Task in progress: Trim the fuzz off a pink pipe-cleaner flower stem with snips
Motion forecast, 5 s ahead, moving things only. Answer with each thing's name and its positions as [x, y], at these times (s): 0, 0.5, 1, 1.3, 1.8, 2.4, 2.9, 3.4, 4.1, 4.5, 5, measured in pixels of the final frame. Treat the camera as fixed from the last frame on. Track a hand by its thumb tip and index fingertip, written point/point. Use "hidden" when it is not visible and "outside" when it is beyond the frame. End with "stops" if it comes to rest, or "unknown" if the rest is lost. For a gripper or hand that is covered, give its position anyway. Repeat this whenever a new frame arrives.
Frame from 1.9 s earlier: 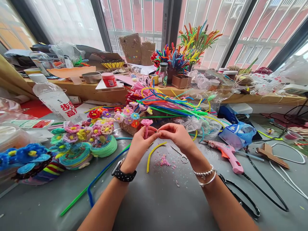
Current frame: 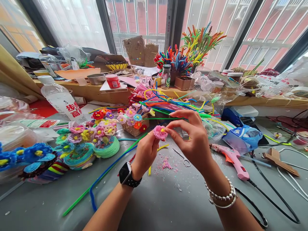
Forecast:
pink pipe-cleaner flower with stem: [160, 133] [160, 133] [161, 134] [161, 134] [161, 134] [161, 134] [161, 134] [151, 127] [151, 127] [149, 127] [140, 126]
small yellow flower center piece: [163, 130] [161, 133] [162, 133] [162, 134] [162, 134] [162, 134] [161, 133] [151, 126] [145, 122] [142, 120] [139, 126]
left hand: [160, 136]/[165, 137] [160, 137]/[166, 136] [160, 138]/[164, 139] [160, 138]/[163, 138] [160, 137]/[161, 143] [159, 138]/[161, 142] [160, 138]/[163, 139] [156, 131]/[163, 137] [155, 130]/[160, 130] [153, 130]/[156, 127] [146, 126]/[150, 121]
right hand: [169, 129]/[166, 129] [167, 132]/[162, 131] [167, 131]/[164, 132] [166, 133]/[164, 132] [167, 132]/[164, 133] [167, 133]/[164, 133] [168, 132]/[165, 131] [165, 133]/[163, 133] [154, 139]/[155, 141] [154, 140]/[155, 141] [172, 136]/[171, 138]

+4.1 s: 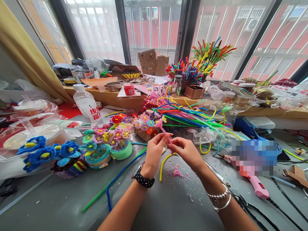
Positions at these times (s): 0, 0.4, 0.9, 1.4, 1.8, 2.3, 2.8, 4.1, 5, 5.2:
pink pipe-cleaner flower with stem: [165, 133] [163, 132] [156, 131] [160, 138] [152, 134] [157, 136] [168, 147] [157, 129] stops
small yellow flower center piece: [160, 127] [157, 125] [155, 131] [160, 138] hidden hidden hidden hidden hidden hidden
gold lighter: [164, 150] [164, 150] [164, 150] [154, 159] [167, 151] [185, 148] [186, 133] [173, 147] stops
left hand: [169, 136]/[173, 136] [167, 135]/[169, 133] [161, 132]/[164, 127] [157, 130]/[160, 125] [153, 128]/[151, 126] [155, 127]/[159, 133] [176, 147]/[176, 149] [161, 132]/[161, 129] [164, 133]/[164, 130] [163, 133]/[164, 131]
right hand: [168, 144]/[168, 147] [167, 145]/[167, 147] [184, 143]/[183, 145] [158, 156]/[154, 157] [169, 153]/[165, 151] [186, 143]/[181, 141] [175, 129]/[177, 134] [173, 135]/[172, 153] [176, 134]/[175, 153] [176, 133]/[175, 153]

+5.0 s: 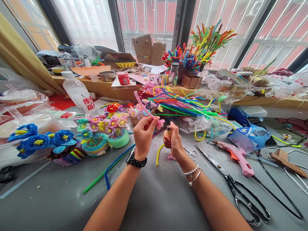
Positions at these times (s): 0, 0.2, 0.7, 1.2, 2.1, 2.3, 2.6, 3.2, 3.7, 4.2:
pink pipe-cleaner flower with stem: [154, 117] [153, 118] [153, 118] [152, 118] [152, 118] [152, 118] [153, 118] [155, 123] [158, 120] [165, 127]
gold lighter: [169, 133] [168, 133] [167, 134] [167, 132] [164, 134] [165, 134] [172, 131] [170, 126] stops
left hand: [158, 120]/[159, 118] [158, 120]/[158, 118] [157, 119]/[157, 119] [157, 119]/[157, 119] [157, 119]/[157, 119] [157, 119]/[157, 119] [157, 118]/[157, 118] [155, 117]/[155, 120] [157, 119]/[159, 116] [168, 128]/[170, 121]
right hand: [171, 122]/[170, 139] [170, 121]/[169, 140] [168, 124]/[169, 140] [168, 124]/[168, 140] [165, 125]/[166, 141] [166, 125]/[167, 141] [179, 122]/[170, 138] [171, 128]/[172, 128] [179, 124]/[178, 122] [196, 156]/[194, 156]

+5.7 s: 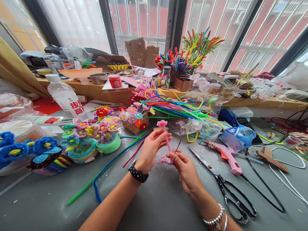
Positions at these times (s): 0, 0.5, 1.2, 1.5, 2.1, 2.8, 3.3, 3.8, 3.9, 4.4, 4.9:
pink pipe-cleaner flower with stem: [166, 133] [171, 129] [171, 131] [163, 127] [168, 128] [165, 129] [165, 129] [171, 130] [171, 131] [165, 129] [167, 130]
small silver snips: [176, 153] [182, 155] [171, 170] [172, 163] [172, 161] [173, 164] [173, 164] [173, 164] [173, 165] [171, 162] [170, 165]
left hand: [169, 134]/[168, 133] [170, 136]/[171, 134] [172, 137]/[171, 133] [165, 133]/[164, 128] [169, 135]/[169, 132] [168, 135]/[168, 134] [167, 135]/[166, 133] [171, 137]/[171, 136] [172, 137]/[172, 137] [168, 134]/[168, 133] [169, 135]/[170, 135]
right hand: [172, 154]/[169, 159] [183, 155]/[175, 164] [169, 178]/[171, 188] [167, 169]/[175, 184] [177, 174]/[169, 184] [170, 169]/[175, 183] [172, 170]/[176, 185] [176, 174]/[172, 183] [175, 174]/[173, 183] [168, 168]/[174, 182] [171, 172]/[173, 184]

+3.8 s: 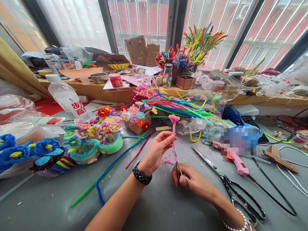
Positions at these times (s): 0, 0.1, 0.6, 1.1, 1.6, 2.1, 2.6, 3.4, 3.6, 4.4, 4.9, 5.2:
pink pipe-cleaner flower with stem: [174, 130] [174, 131] [168, 129] [170, 130] [165, 130] [167, 130] [170, 132] [169, 131] [168, 131] [171, 131] [172, 131] [179, 130]
left hand: [174, 137]/[174, 137] [175, 138]/[175, 137] [170, 134]/[171, 133] [172, 135]/[173, 136] [169, 133]/[170, 134] [170, 134]/[171, 135] [173, 136]/[174, 137] [172, 136]/[173, 137] [171, 135]/[172, 137] [172, 136]/[174, 136] [173, 136]/[175, 137] [178, 139]/[176, 145]
right hand: [181, 177]/[176, 185] [180, 176]/[177, 185] [172, 169]/[178, 183] [175, 174]/[177, 186] [175, 171]/[177, 184] [172, 169]/[177, 183] [175, 170]/[176, 183] [175, 168]/[176, 182] [175, 169]/[176, 184] [177, 170]/[176, 183] [172, 167]/[178, 183] [175, 163]/[180, 177]

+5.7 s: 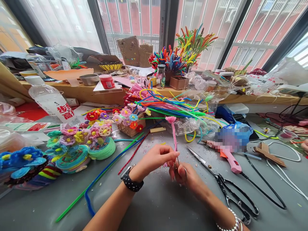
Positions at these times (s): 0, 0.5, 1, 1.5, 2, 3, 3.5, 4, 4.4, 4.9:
pink pipe-cleaner flower with stem: [174, 132] [175, 131] [182, 134] [172, 129] [174, 130] [169, 134] [170, 132] [172, 138] [167, 137] [173, 141]
small silver snips: [177, 164] [175, 161] [175, 159] [175, 159] [176, 159] [172, 161] [174, 160] [172, 162] stops
left hand: [180, 153]/[175, 163] [176, 154]/[168, 163] [176, 151]/[171, 160] [177, 151]/[172, 163] [173, 151]/[166, 162] [168, 157]/[162, 165] [174, 150]/[170, 156] [173, 157]/[168, 161] [172, 156]/[167, 160] [170, 164]/[165, 166]
right hand: [180, 165]/[173, 180] [172, 165]/[177, 179] [175, 164]/[174, 179] [173, 164]/[176, 178] [180, 167]/[170, 179] [169, 168]/[173, 184] [169, 166]/[174, 180] [173, 172]/[168, 184] [170, 172]/[171, 186] [175, 174]/[168, 188]

